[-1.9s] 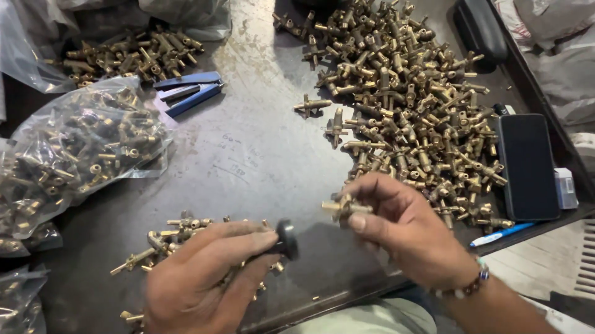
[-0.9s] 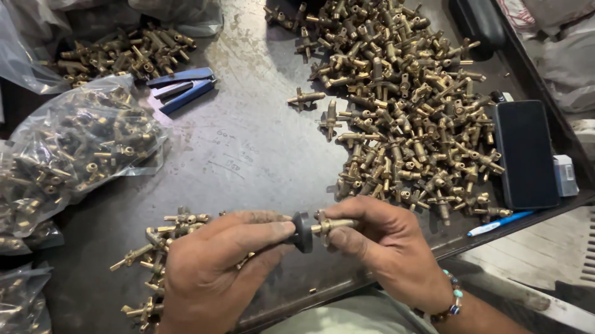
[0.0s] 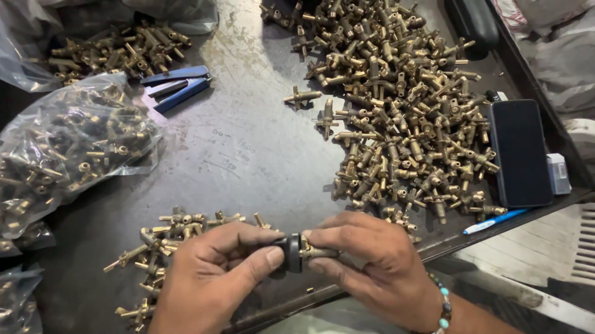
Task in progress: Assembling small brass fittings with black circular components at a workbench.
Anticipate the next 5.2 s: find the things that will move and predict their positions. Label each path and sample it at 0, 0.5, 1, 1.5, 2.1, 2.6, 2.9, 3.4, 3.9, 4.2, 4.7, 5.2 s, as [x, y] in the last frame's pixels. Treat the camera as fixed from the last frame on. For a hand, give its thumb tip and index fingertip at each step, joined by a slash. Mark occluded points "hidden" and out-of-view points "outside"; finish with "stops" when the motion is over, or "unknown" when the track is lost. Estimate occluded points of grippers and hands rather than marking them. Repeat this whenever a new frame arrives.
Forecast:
black round knob: [292, 253] [241, 278] [172, 271] [180, 263] [280, 232] [289, 244] [292, 247] [277, 268] [248, 270] [179, 275] [234, 265] [284, 234]
brass valve fitting: [311, 251] [258, 277] hidden hidden hidden hidden hidden hidden hidden hidden hidden hidden
brass valve fitting: hidden hidden hidden [321, 191] [309, 220] [306, 240] [308, 245] [290, 269] [274, 265] hidden hidden hidden
brass valve fitting: hidden hidden hidden hidden hidden hidden hidden hidden hidden hidden [335, 193] [319, 219]
left hand: [274, 258]/[280, 244] [216, 301]/[220, 283] [157, 291]/[156, 269] [169, 285]/[163, 262] [268, 254]/[262, 236] [273, 261]/[267, 238] [280, 266]/[273, 246] [256, 273]/[259, 259] [228, 290]/[226, 273] [162, 302]/[162, 277] [225, 284]/[220, 261] [269, 260]/[264, 241]
right hand: [315, 266]/[313, 241] [273, 269]/[272, 286] [353, 189]/[342, 181] [321, 190]/[318, 175] [322, 204]/[316, 210] [318, 238]/[321, 231] [318, 242]/[318, 239] [306, 286]/[305, 264] [289, 266]/[277, 256] [348, 166]/[341, 160] [348, 194]/[340, 184] [334, 216]/[328, 208]

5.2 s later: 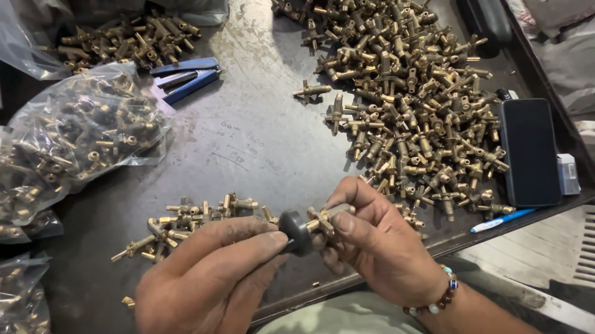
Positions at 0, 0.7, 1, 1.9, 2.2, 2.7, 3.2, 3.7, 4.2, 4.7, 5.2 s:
black round knob: [295, 233] [275, 254] [276, 248] [166, 261] [214, 254] [298, 222] [308, 227] [290, 245] [273, 244] [193, 260] [250, 247]
brass valve fitting: [327, 218] [292, 254] [296, 244] hidden hidden hidden hidden hidden hidden hidden hidden
brass valve fitting: hidden hidden hidden hidden [351, 166] [322, 200] [323, 220] [314, 239] [293, 239] hidden hidden
brass valve fitting: hidden hidden hidden [345, 220] [342, 238] hidden hidden hidden hidden [343, 237] [325, 229]
left hand: [279, 258]/[276, 239] [254, 258]/[255, 247] [256, 267]/[254, 241] [155, 283]/[153, 262] [201, 276]/[195, 249] [286, 244]/[279, 224] [293, 246]/[289, 226] [272, 263]/[266, 239] [256, 262]/[251, 238] [179, 285]/[174, 259] [240, 270]/[229, 246]
right hand: [343, 215]/[336, 208] [307, 273]/[305, 253] [302, 249]/[299, 240] [359, 195]/[352, 180] [342, 181]/[349, 165] [342, 183]/[326, 196] [340, 206]/[327, 217] [325, 247]/[317, 234] [303, 241]/[297, 236] [356, 230]/[325, 217] [342, 236]/[332, 218]

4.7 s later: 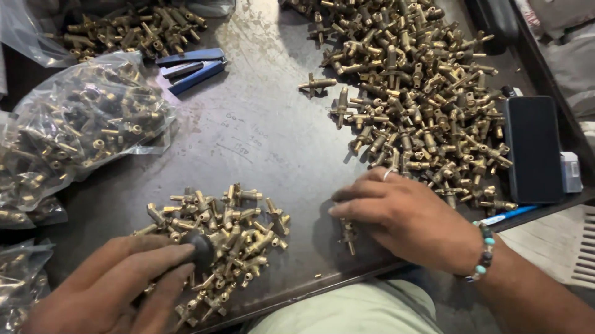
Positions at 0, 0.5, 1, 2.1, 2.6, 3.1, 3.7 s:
black round knob: [198, 250] [256, 239] [307, 232] [288, 252] [280, 248] [199, 258] [207, 262]
brass valve fitting: [349, 233] [331, 224] [330, 230] [305, 251] [299, 242] hidden hidden
left hand: [184, 275]/[180, 249] [246, 261]/[236, 237] [290, 252]/[292, 234] [267, 257]/[277, 247] [264, 267]/[265, 248] [191, 283]/[178, 264] [206, 278]/[187, 278]
right hand: [362, 226]/[331, 212] [348, 232]/[338, 213] [349, 223]/[337, 234] [318, 267]/[310, 243] [305, 229]/[304, 243] [400, 214]/[418, 194] [404, 218]/[421, 203]

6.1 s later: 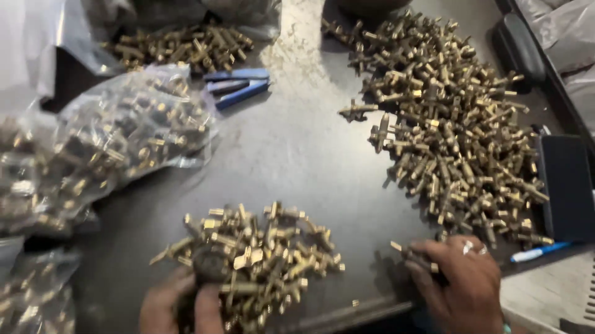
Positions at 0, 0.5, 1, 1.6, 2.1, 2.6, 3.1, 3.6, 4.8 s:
black round knob: [211, 264] [221, 231] [230, 231] [254, 243] [280, 267] [340, 220] [312, 241] [245, 249] [325, 213]
brass valve fitting: [415, 257] [406, 233] [401, 236] [402, 226] [394, 247] [364, 236] [337, 227] hidden hidden
brass valve fitting: [357, 109] [357, 109] [357, 109] [357, 109] [357, 109] [357, 109] [357, 109] [357, 109] [337, 240]
left hand: [208, 275]/[195, 275] [221, 253]/[206, 248] [230, 248]/[213, 244] [253, 258]/[237, 251] [269, 277]/[262, 265] [325, 236]/[323, 216] [293, 245]/[293, 230] [229, 257]/[239, 235] [313, 229]/[312, 209]
right hand: [408, 259]/[416, 243] [403, 239]/[411, 227] [397, 242]/[403, 227] [400, 228]/[405, 214] [400, 248]/[399, 235] [369, 234]/[359, 241] [341, 241]/[343, 214] [313, 175]/[313, 153] [355, 227]/[339, 225]

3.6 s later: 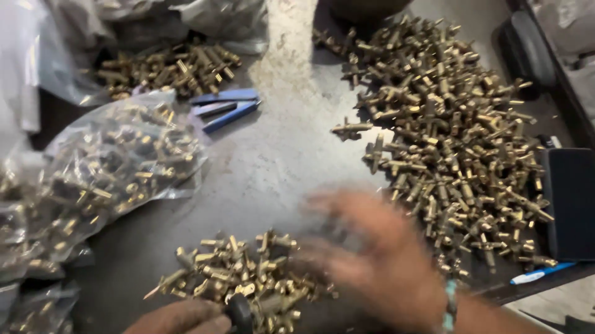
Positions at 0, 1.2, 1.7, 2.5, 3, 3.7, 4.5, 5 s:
black round knob: [239, 315] [323, 297] [330, 307] [269, 320] [222, 310] [332, 312] [310, 306] [249, 296]
brass valve fitting: [351, 128] [343, 289] [344, 301] hidden hidden hidden hidden hidden
brass valve fitting: [377, 153] [377, 153] [377, 153] [377, 153] [373, 177] [355, 307] [339, 312] [355, 260]
left hand: [222, 324]/[230, 301] [310, 315]/[307, 296] [319, 323]/[316, 303] outside/[248, 319] outside/[210, 315] [314, 329]/[313, 312] [294, 319]/[292, 293] [229, 321]/[230, 299]
right hand: [308, 238]/[308, 211] [359, 294]/[342, 288] [348, 318]/[339, 297] [361, 230]/[350, 216] [382, 189]/[379, 181] [357, 319]/[344, 306] [341, 318]/[335, 301] [400, 177]/[403, 163]

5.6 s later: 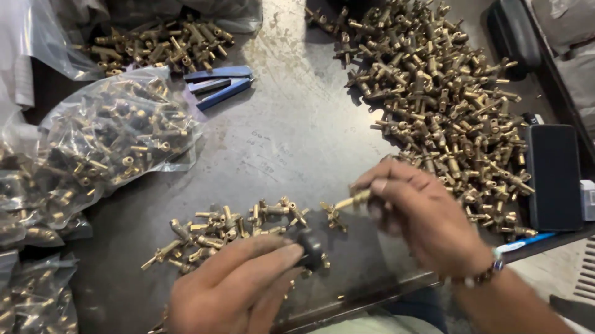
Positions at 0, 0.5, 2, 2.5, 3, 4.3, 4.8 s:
black round knob: [309, 250] [322, 246] [313, 256] [292, 252] [229, 250] [343, 235] [343, 237]
brass valve fitting: [359, 198] [340, 234] [335, 256] hidden hidden hidden hidden
brass valve fitting: hidden [396, 168] [396, 168] [396, 168] [373, 175] [367, 236] [369, 237]
left hand: [292, 268]/[289, 251] [305, 264]/[307, 251] [296, 261]/[302, 243] [276, 274]/[279, 255] [216, 274]/[214, 247] [329, 252]/[328, 233] [331, 254]/[325, 232]
right hand: [378, 184]/[365, 187] [360, 219]/[343, 235] [340, 263]/[335, 249] [366, 205]/[362, 198] [385, 183]/[384, 170] [370, 244]/[354, 232] [369, 247]/[356, 234]

